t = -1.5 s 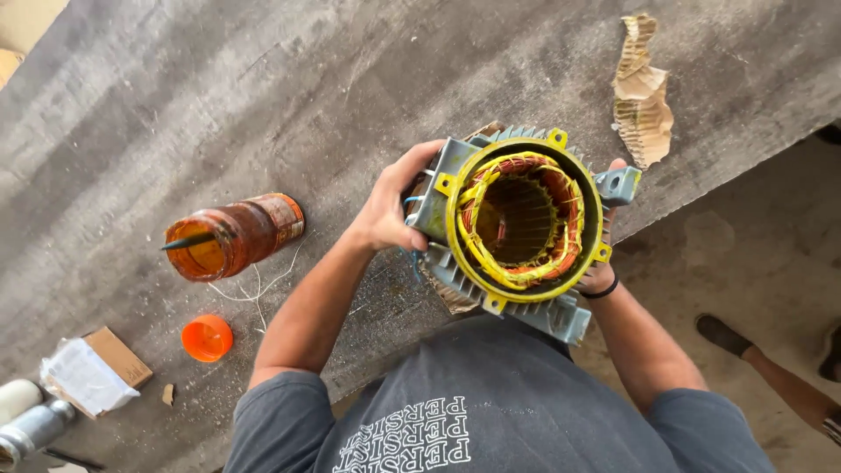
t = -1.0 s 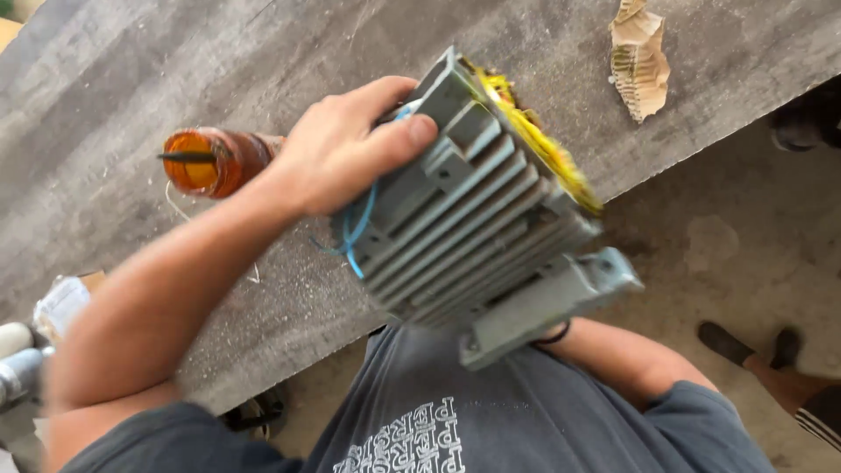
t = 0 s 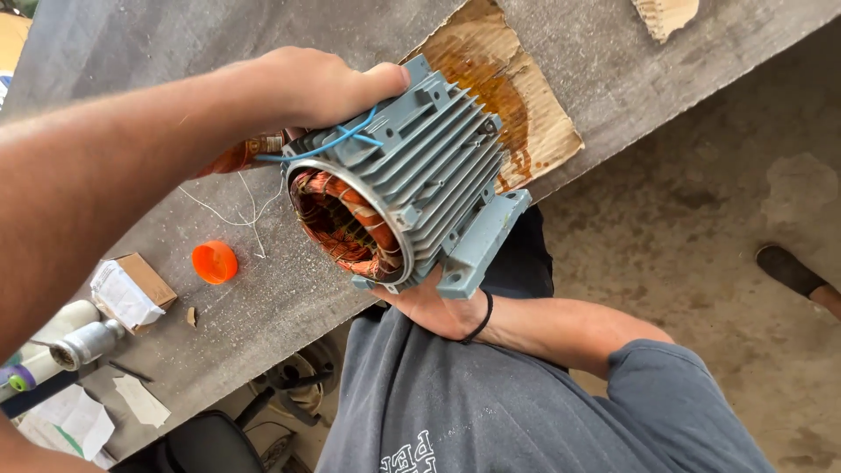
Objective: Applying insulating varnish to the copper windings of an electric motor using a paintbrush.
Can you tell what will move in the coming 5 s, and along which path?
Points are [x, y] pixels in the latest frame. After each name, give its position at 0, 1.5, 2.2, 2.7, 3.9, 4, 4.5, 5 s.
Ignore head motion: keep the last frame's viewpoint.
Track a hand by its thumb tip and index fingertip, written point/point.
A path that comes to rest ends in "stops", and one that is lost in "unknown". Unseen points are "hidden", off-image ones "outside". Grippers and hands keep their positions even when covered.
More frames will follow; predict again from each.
finned electric motor stator: [398, 191] [427, 105] [374, 104] [295, 252] stops
amber varnish jar: [243, 152] [243, 152] [243, 152] [243, 152] [357, 314] [356, 316] [364, 310] [368, 312]
green-handled paintbrush: [147, 132] [147, 132] [147, 132] [147, 132] [340, 326] [345, 321] [320, 366] [346, 366]
left hand: [412, 70]/[340, 123] [324, 129]/[353, 76] [264, 192]/[258, 168] [219, 185]/[150, 138] [331, 345]/[326, 289] [332, 343]/[325, 287] [344, 344]/[329, 265] [342, 345]/[345, 278]
right hand: [448, 257]/[377, 220] [534, 111]/[504, 34] [547, 118]/[543, 32] [593, 318]/[575, 304] [284, 364]/[288, 358] [297, 357]/[301, 353] [264, 429]/[275, 414] [305, 421]/[320, 426]

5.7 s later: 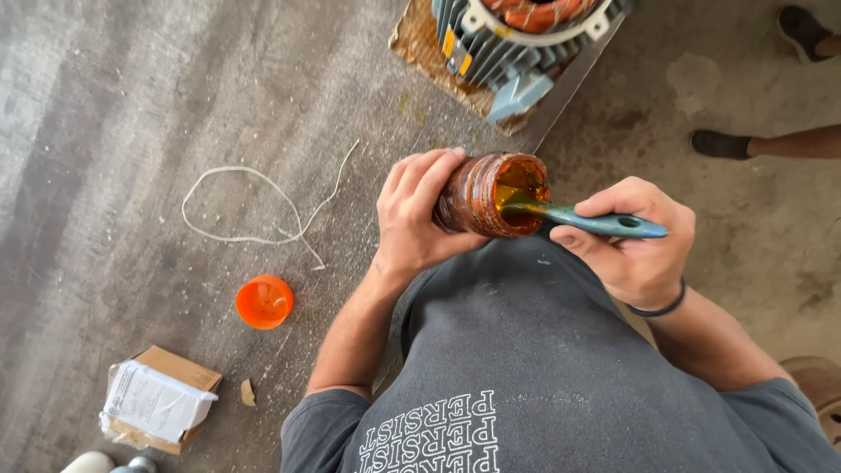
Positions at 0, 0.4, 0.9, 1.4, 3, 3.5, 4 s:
amber varnish jar: [489, 194] [498, 146] [472, 20] [439, 37] [390, 120] [389, 114] [386, 108]
green-handled paintbrush: [572, 217] [629, 140] outside outside outside outside hidden
left hand: [496, 227]/[460, 157] [507, 201]/[466, 121] [506, 78]/outside [465, 89]/[395, 22] [411, 157]/[368, 84] [411, 153]/[368, 81] [410, 146]/[366, 77]
right hand: [557, 236]/[583, 209] [654, 133]/[676, 111] outside outside outside outside unknown

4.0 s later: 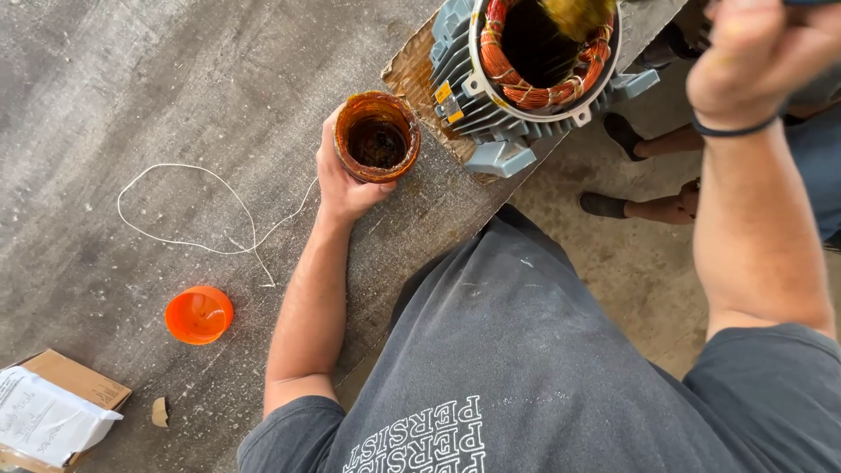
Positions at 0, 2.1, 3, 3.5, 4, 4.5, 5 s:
green-handled paintbrush: hidden hidden hidden [675, 102] [518, 109] [641, 143] [548, 86]

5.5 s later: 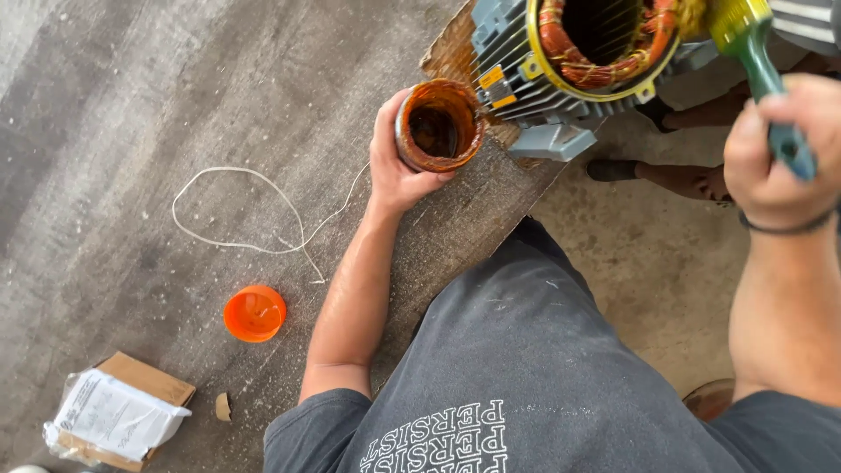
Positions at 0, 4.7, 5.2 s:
green-handled paintbrush: [756, 59] hidden [791, 155]

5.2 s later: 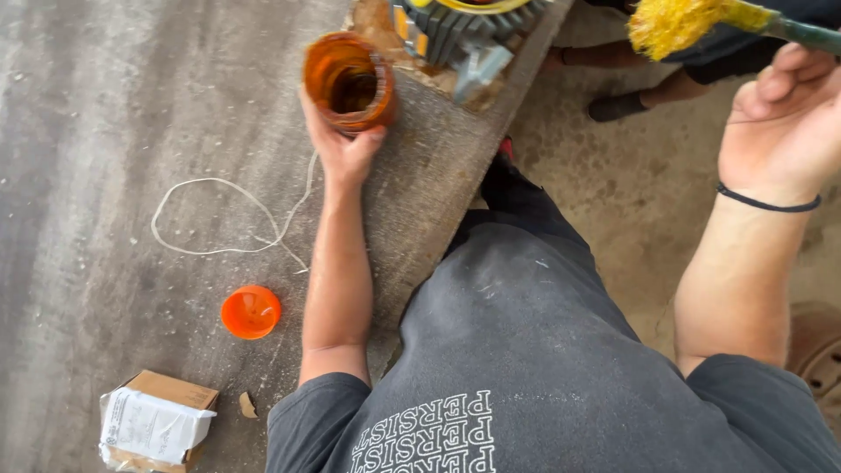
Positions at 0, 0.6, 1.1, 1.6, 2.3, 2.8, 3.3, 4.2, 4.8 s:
amber varnish jar: [350, 84] [461, 200] [671, 227] [742, 219] [683, 187] [608, 160] [570, 155] [546, 161] [530, 140]
green-handled paintbrush: [749, 18] [709, 145] [790, 225] outside [750, 199] [659, 168] [626, 197] [638, 161] [615, 151]
left hand: [381, 129]/[329, 61] [471, 214]/[440, 170] [678, 251]/[654, 194] [740, 243]/[729, 183] [688, 221]/[666, 142] [601, 198]/[600, 105] [567, 186]/[540, 108] [541, 188]/[514, 113] [536, 180]/[495, 98]
right hand: outside/[820, 47] [831, 128]/[783, 132] [832, 225]/[814, 219] outside [740, 201]/[745, 180] [657, 175]/[656, 156] [661, 256]/[675, 227] [745, 145]/[692, 145] [653, 161]/[636, 144]

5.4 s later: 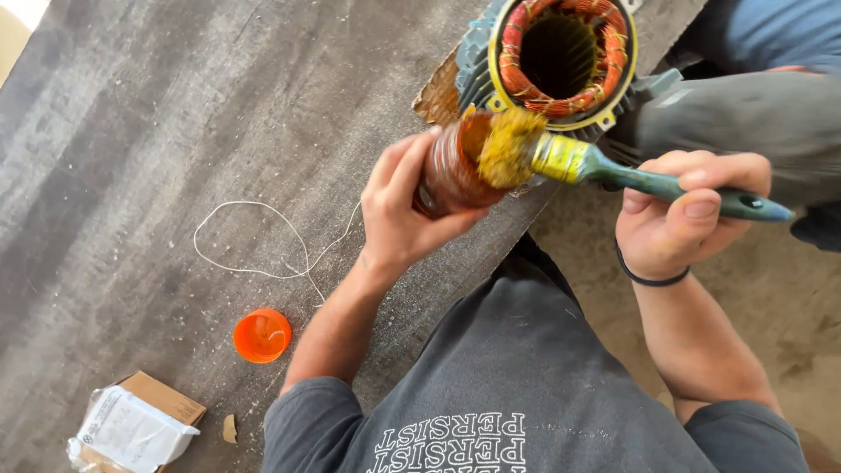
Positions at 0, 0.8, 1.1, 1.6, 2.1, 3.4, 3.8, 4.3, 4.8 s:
amber varnish jar: [463, 164] [378, 151] [374, 157] [378, 154] [379, 154] [381, 151] [385, 145] stops
green-handled paintbrush: [615, 173] [640, 140] [621, 162] [670, 141] [599, 178] [595, 101] [610, 41] [620, 90] [568, 111]
left hand: [484, 208]/[435, 133] [411, 181]/[362, 128] [405, 188]/[357, 131] [413, 183]/[357, 127] [411, 185]/[357, 129] [409, 183]/[367, 120] stops
right hand: [703, 198]/[691, 180] [674, 189]/[697, 178] [630, 228]/[652, 221] [696, 190]/[701, 199] [590, 236]/[607, 231] [629, 125]/[639, 121] [631, 75]/[651, 71] [644, 119]/[646, 111] [602, 155]/[587, 148]

